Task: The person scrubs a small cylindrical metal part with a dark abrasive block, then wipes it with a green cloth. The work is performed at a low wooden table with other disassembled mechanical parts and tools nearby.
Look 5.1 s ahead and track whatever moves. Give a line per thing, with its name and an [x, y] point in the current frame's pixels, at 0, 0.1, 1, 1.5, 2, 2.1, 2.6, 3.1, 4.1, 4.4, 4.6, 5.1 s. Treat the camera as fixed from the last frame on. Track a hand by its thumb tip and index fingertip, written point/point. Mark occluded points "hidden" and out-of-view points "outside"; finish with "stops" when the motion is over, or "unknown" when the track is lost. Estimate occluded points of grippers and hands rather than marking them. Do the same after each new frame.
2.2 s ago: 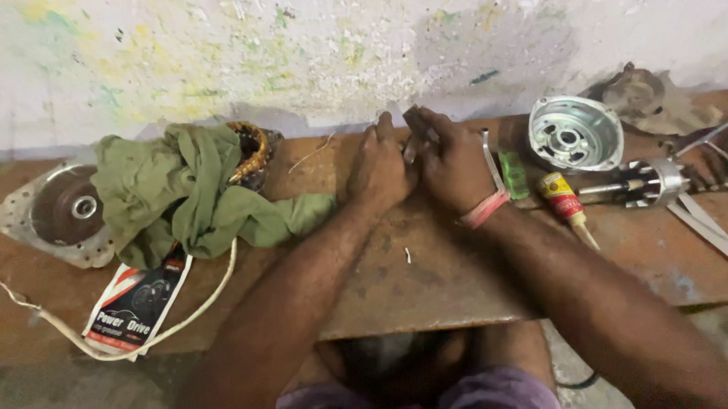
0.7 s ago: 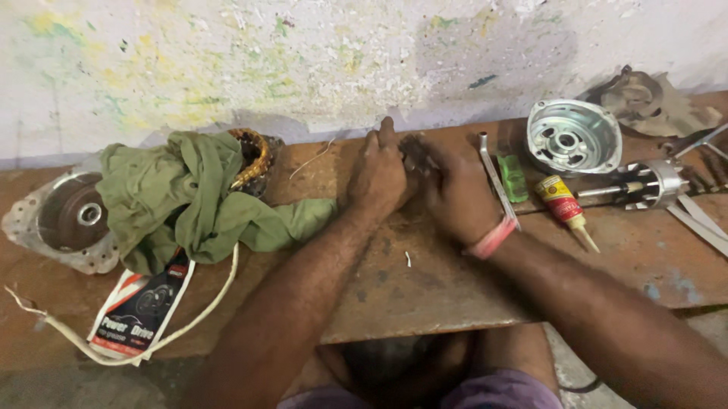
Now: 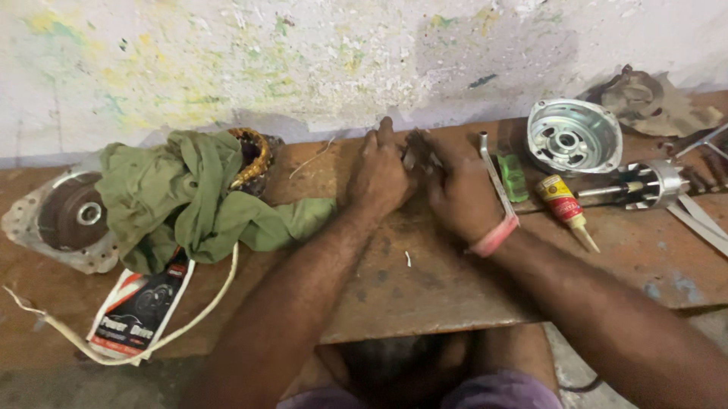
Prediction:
dark flat abrasive block: [421, 149] [414, 130] [444, 118] [452, 121] [428, 136] [428, 133] [429, 132] [430, 145] [418, 132] [417, 141] [417, 142] [415, 131]
left hand: [418, 170]/[383, 118] [412, 176]/[383, 118] [411, 177]/[390, 117] [415, 178]/[403, 132] [407, 178]/[407, 138] [411, 176]/[405, 131] [410, 175]/[406, 144] [414, 172]/[406, 139] [414, 154]/[401, 139] [412, 158]/[399, 142] [412, 155]/[399, 142] [413, 165]/[398, 145]
right hand: [427, 159]/[414, 125] [430, 155]/[420, 120] [452, 137]/[453, 98] [456, 149]/[460, 139] [435, 153]/[435, 117] [435, 149]/[435, 115] [436, 153]/[431, 122] [432, 152]/[426, 122] [425, 155]/[419, 120] [430, 158]/[417, 119] [423, 154]/[416, 119] [429, 158]/[419, 124]

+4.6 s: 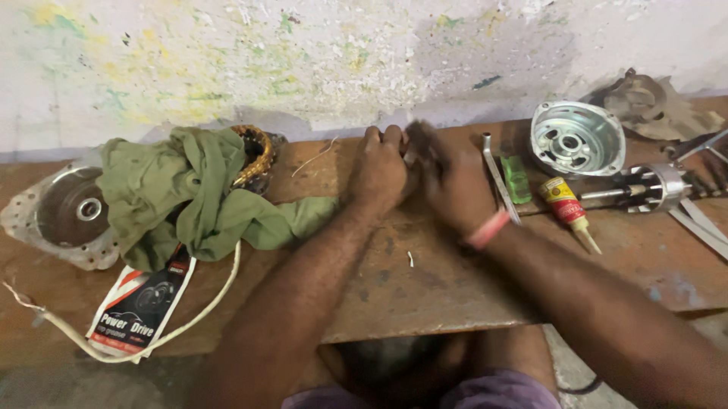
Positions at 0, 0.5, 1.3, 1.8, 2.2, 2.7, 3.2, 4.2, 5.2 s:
dark flat abrasive block: [419, 140] [417, 129] [424, 135] [417, 132] [414, 137] [416, 150] [417, 127] [419, 128] [467, 118]
left hand: [412, 153]/[400, 139] [413, 162]/[399, 142] [411, 159]/[396, 140] [409, 162]/[398, 145] [403, 163]/[392, 140] [413, 152]/[395, 134] [405, 165]/[393, 142] [407, 175]/[391, 140] [404, 193]/[406, 130]
right hand: [425, 152]/[418, 116] [430, 156]/[421, 121] [426, 157]/[421, 121] [428, 158]/[421, 122] [428, 165]/[417, 125] [429, 159]/[415, 122] [426, 155]/[421, 121] [429, 156]/[421, 121] [471, 147]/[467, 130]

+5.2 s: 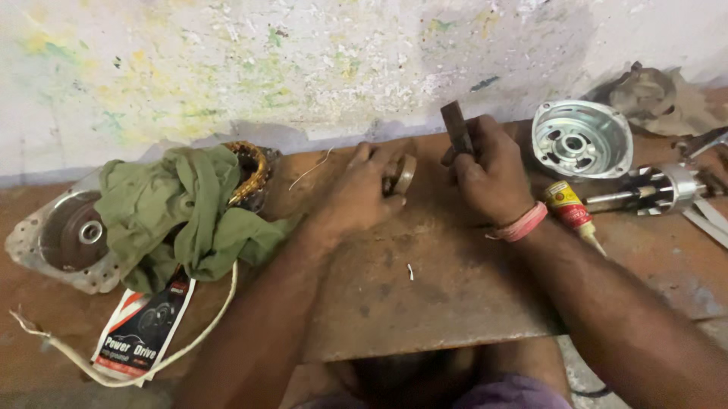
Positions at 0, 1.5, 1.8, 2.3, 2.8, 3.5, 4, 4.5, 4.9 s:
dark flat abrasive block: [457, 128] [431, 150] [425, 151] [419, 152] [413, 144] [414, 142] [410, 164] [408, 140] [409, 157]
left hand: [401, 205]/[399, 143] [413, 182]/[412, 166] [413, 170]/[408, 148] [421, 193]/[404, 145] [416, 196]/[400, 147] [409, 196]/[399, 148] [403, 200]/[396, 145] [406, 201]/[400, 148] [414, 190]/[398, 152]
right hand: [463, 156]/[458, 139] [447, 176]/[438, 155] [439, 180]/[432, 135] [432, 168]/[427, 136] [428, 167]/[422, 137] [429, 170]/[423, 140] [418, 168]/[410, 136] [427, 168]/[419, 136] [418, 167]/[411, 132]

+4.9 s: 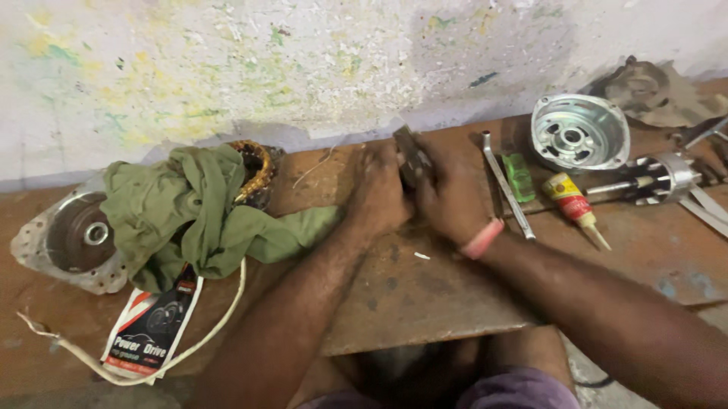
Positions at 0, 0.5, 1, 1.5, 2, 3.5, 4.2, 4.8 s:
dark flat abrasive block: [412, 151] [413, 134] [420, 137] [425, 136] [419, 133] [432, 133] [426, 144] [424, 150]
small cylindrical metal part: [405, 177] [411, 168] [409, 166] [408, 169] [406, 167] [406, 158] stops
left hand: [415, 184]/[399, 146] [407, 190]/[395, 128] [415, 189]/[401, 137] [419, 185]/[401, 142] [417, 180]/[406, 139] [405, 165]/[391, 110] [411, 165]/[390, 123] [406, 166]/[390, 122]
right hand: [421, 161]/[415, 125] [431, 157]/[424, 123] [430, 154]/[427, 120] [437, 154]/[433, 124] [435, 158]/[430, 130] [441, 157]/[443, 122] [431, 156]/[430, 122] [430, 156]/[430, 121]

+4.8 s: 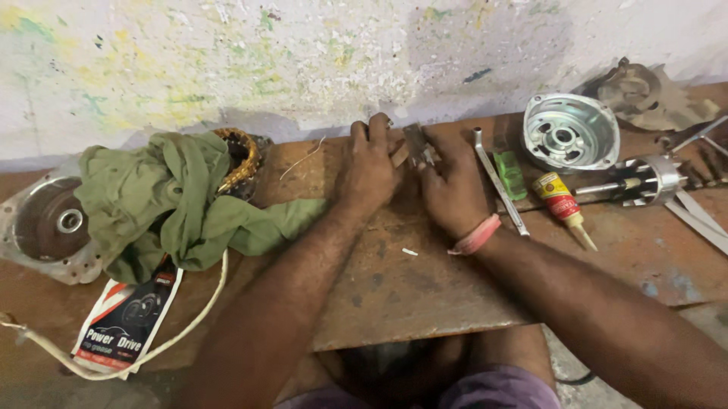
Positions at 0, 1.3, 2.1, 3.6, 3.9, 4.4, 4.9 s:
dark flat abrasive block: [417, 145] [417, 149] [418, 130] [420, 137] [417, 132] [418, 138] [469, 94]
right hand: [423, 152]/[425, 116] [420, 153]/[420, 119] [425, 154]/[426, 122] [422, 151]/[425, 117] [422, 157]/[425, 125] [425, 148]/[426, 116] [452, 133]/[458, 112]

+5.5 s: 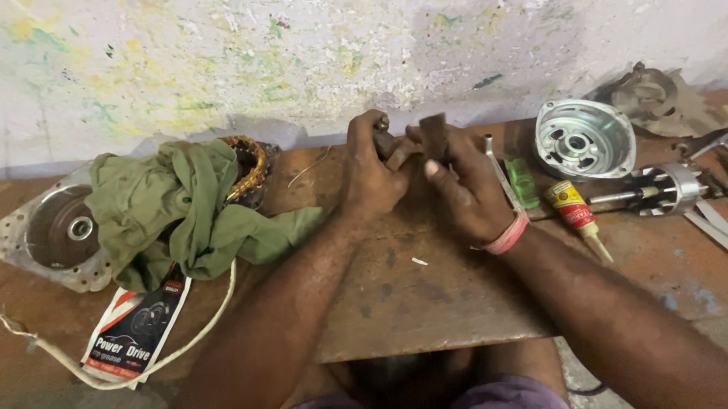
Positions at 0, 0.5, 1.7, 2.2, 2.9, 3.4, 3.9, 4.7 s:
dark flat abrasive block: [436, 139] [444, 127] [414, 141] [423, 154] [425, 153] [415, 137] [419, 156] [417, 139]
small cylindrical metal part: [392, 149] [395, 154] [406, 163] [405, 166] [407, 164] [404, 162] stops
left hand: [413, 150]/[383, 116] [408, 163]/[380, 119] [398, 178]/[388, 128] [401, 178]/[390, 129] [406, 171]/[389, 132] stops
right hand: [427, 168]/[416, 136] [440, 151]/[437, 137] [429, 162]/[422, 134] [430, 164]/[427, 138] [431, 165]/[430, 139] [430, 162]/[429, 137] [424, 164]/[422, 132] [425, 163]/[423, 129]

